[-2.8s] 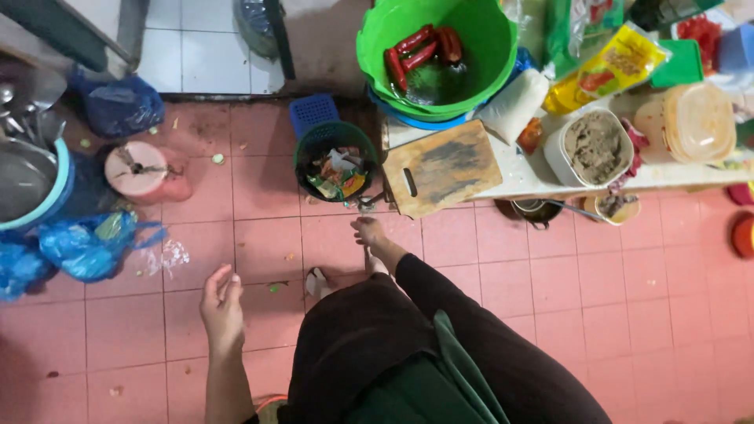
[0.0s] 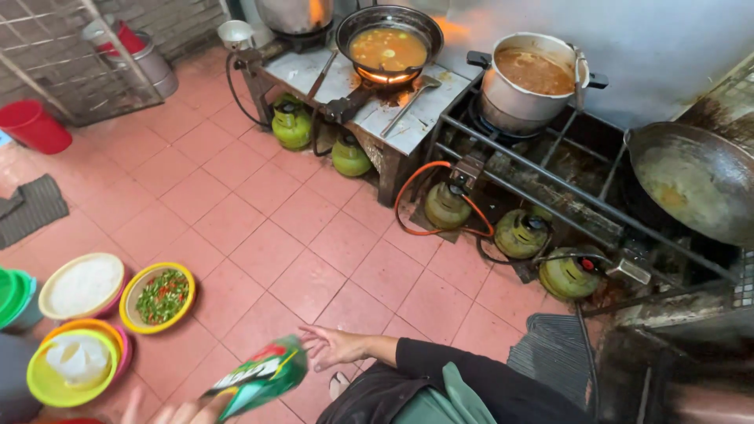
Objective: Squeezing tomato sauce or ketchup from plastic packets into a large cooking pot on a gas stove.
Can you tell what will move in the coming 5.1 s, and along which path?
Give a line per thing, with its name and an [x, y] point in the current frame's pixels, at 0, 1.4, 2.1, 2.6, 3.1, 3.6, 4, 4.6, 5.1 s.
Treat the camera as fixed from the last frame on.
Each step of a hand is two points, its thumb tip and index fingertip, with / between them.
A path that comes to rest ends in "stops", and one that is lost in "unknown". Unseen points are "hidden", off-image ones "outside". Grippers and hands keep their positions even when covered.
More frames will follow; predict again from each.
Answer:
green ketchup pouch: [262, 375] outside [379, 1] outside [375, 5] [369, 2] outside outside outside
metal ladle with wooden handle: hidden [377, 80] [377, 80] [377, 80] [375, 81] [389, 62] stops
left hand: [232, 403]/[223, 391] [376, 10]/outside [372, 18]/[378, 4] outside [373, 7]/[369, 1] [369, 2]/outside [366, 0]/outside outside outside
right hand: [320, 369]/[301, 325] [383, 8]/[408, 0] outside outside [373, 79]/[377, 80] [389, 62]/[391, 59] outside outside outside

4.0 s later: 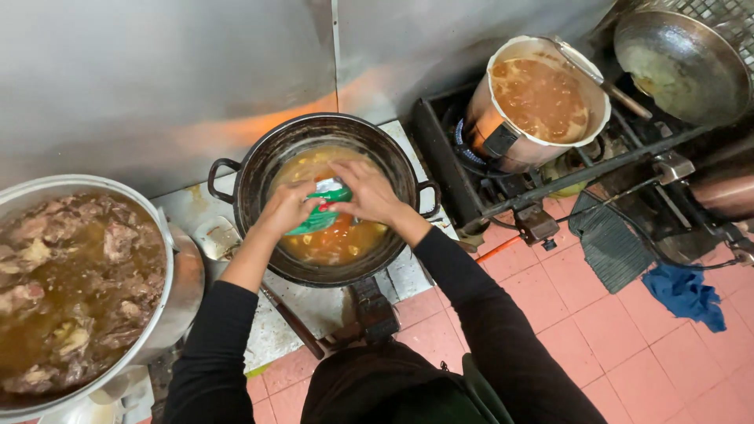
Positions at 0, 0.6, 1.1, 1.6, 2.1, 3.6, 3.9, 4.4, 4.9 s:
green ketchup pouch: [320, 207] [310, 182] [315, 181] [318, 179] [313, 168] [306, 158] [305, 159] [308, 163] [330, 182]
left hand: [322, 204]/[312, 199] [310, 163]/[305, 165] [308, 160]/[306, 171] [304, 154]/[305, 167] [317, 145]/[310, 156] [321, 139]/[308, 149] [322, 139]/[310, 150] [336, 148]/[320, 159] [340, 182]/[321, 176]
right hand: [333, 212]/[337, 175] [321, 171]/[323, 168] [324, 198]/[320, 163] [329, 192]/[335, 180] [327, 180]/[332, 167] [321, 167]/[330, 169] [321, 167]/[333, 172] [326, 184]/[339, 184] [353, 194]/[353, 201]

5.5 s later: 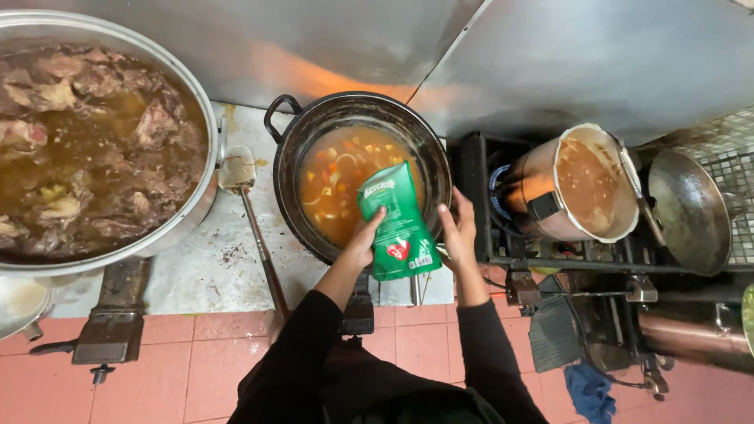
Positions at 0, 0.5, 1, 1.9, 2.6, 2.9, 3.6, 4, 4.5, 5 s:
green ketchup pouch: [397, 224] [395, 251] [402, 253] [414, 253] [401, 247] [394, 245] [433, 249] [414, 257] [412, 258] [419, 262]
left hand: [388, 207]/[390, 213] [396, 229]/[388, 226] [402, 232]/[397, 236] [418, 227]/[415, 237] [398, 220]/[398, 236] [391, 216]/[390, 233] [434, 218]/[426, 237] [410, 232]/[406, 238] [420, 239]/[415, 242] [421, 238]/[418, 244]
right hand: [440, 206]/[454, 189] [391, 217]/[398, 211] [391, 220]/[398, 215] [412, 209]/[422, 222] [398, 203]/[408, 218] [391, 200]/[400, 213] [437, 205]/[441, 218] [410, 231]/[414, 224] [399, 224]/[409, 227] [406, 228]/[415, 232]

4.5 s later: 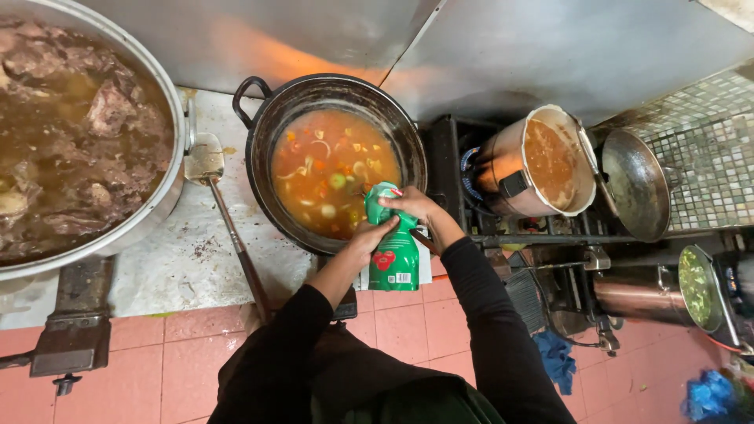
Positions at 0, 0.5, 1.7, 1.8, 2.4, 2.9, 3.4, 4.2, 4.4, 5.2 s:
green ketchup pouch: [392, 238] [398, 241] [375, 187] [379, 180] [379, 155] [378, 154] [394, 155] [380, 216] [392, 233] [394, 250]
left hand: [401, 218]/[395, 222] [400, 217]/[396, 225] [352, 170]/[361, 177] [354, 163]/[365, 170] [361, 155]/[383, 143] [374, 148]/[367, 135] [369, 127]/[370, 96] [363, 191]/[353, 185] [385, 211]/[377, 203] [383, 215]/[381, 219]
right hand: [378, 204]/[388, 207] [386, 208]/[394, 212] [385, 227]/[427, 195] [380, 207]/[432, 184] [390, 164]/[399, 130] [403, 157]/[416, 156] [414, 154]/[418, 152] [456, 211]/[458, 199] [406, 175]/[414, 166] [383, 212]/[389, 210]

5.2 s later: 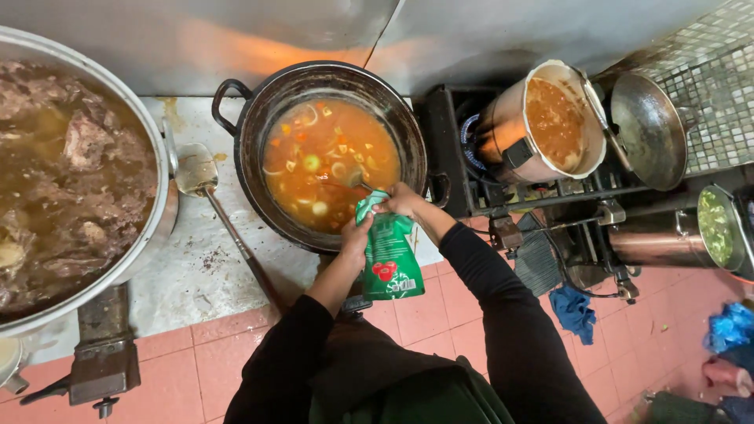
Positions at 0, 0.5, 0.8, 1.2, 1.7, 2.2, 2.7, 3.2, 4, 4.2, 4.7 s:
green ketchup pouch: [388, 247] [386, 250] [383, 252] [383, 256] [383, 297] [499, 321] outside outside outside outside outside
left hand: [371, 212]/[370, 217] [369, 214]/[369, 214] [372, 214]/[371, 216] [372, 211]/[372, 213] [374, 271]/[374, 274] [454, 308]/[447, 308] [614, 399]/[604, 400] outside outside outside outside
right hand: [371, 209]/[377, 206] [370, 202]/[377, 208] [368, 212]/[373, 210] [367, 204]/[373, 209] [375, 246]/[382, 242] [502, 327]/[505, 316] outside outside outside outside outside

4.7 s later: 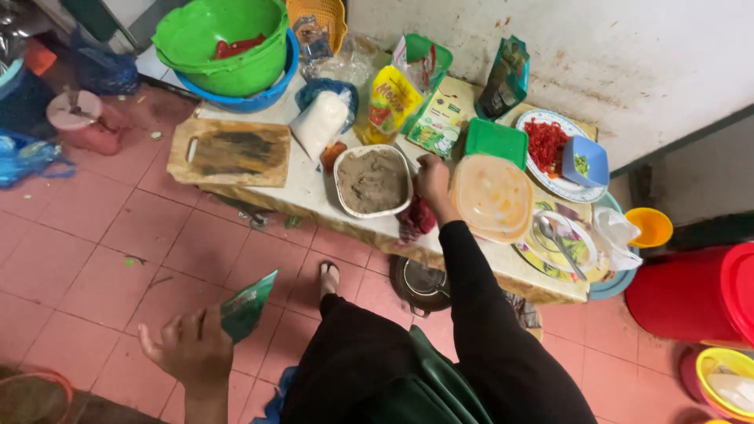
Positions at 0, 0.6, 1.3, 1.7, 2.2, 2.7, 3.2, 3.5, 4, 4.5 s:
green ketchup pouch: [245, 309] [271, 127] [265, 128] [253, 118] [239, 122] [230, 119] [210, 112] [210, 112] [218, 124] [280, 191]
kitchen knife: [412, 159] [480, 170] [293, 146] [280, 149] [253, 147] [251, 162] [330, 200] [343, 220] hidden hidden
small green pouch corner: hidden hidden hidden hidden hidden hidden [161, 109] [204, 144] [254, 184] hidden
left hand: [203, 313]/[211, 308] [252, 134]/[256, 136] [266, 138]/[264, 138] [268, 133]/[267, 135] [255, 141]/[254, 141] [248, 134]/[244, 132] [161, 113]/[159, 110] [200, 157]/[200, 156] [259, 190]/[251, 168] [278, 249]/[302, 231]
right hand: [425, 169]/[420, 161] [469, 180]/[472, 186] [307, 183]/[303, 156] [285, 182]/[286, 152] [254, 181]/[259, 151] [246, 179]/[250, 154] [320, 225]/[324, 202] [345, 241]/[344, 220] [290, 159]/[291, 158] [309, 209]/[315, 209]

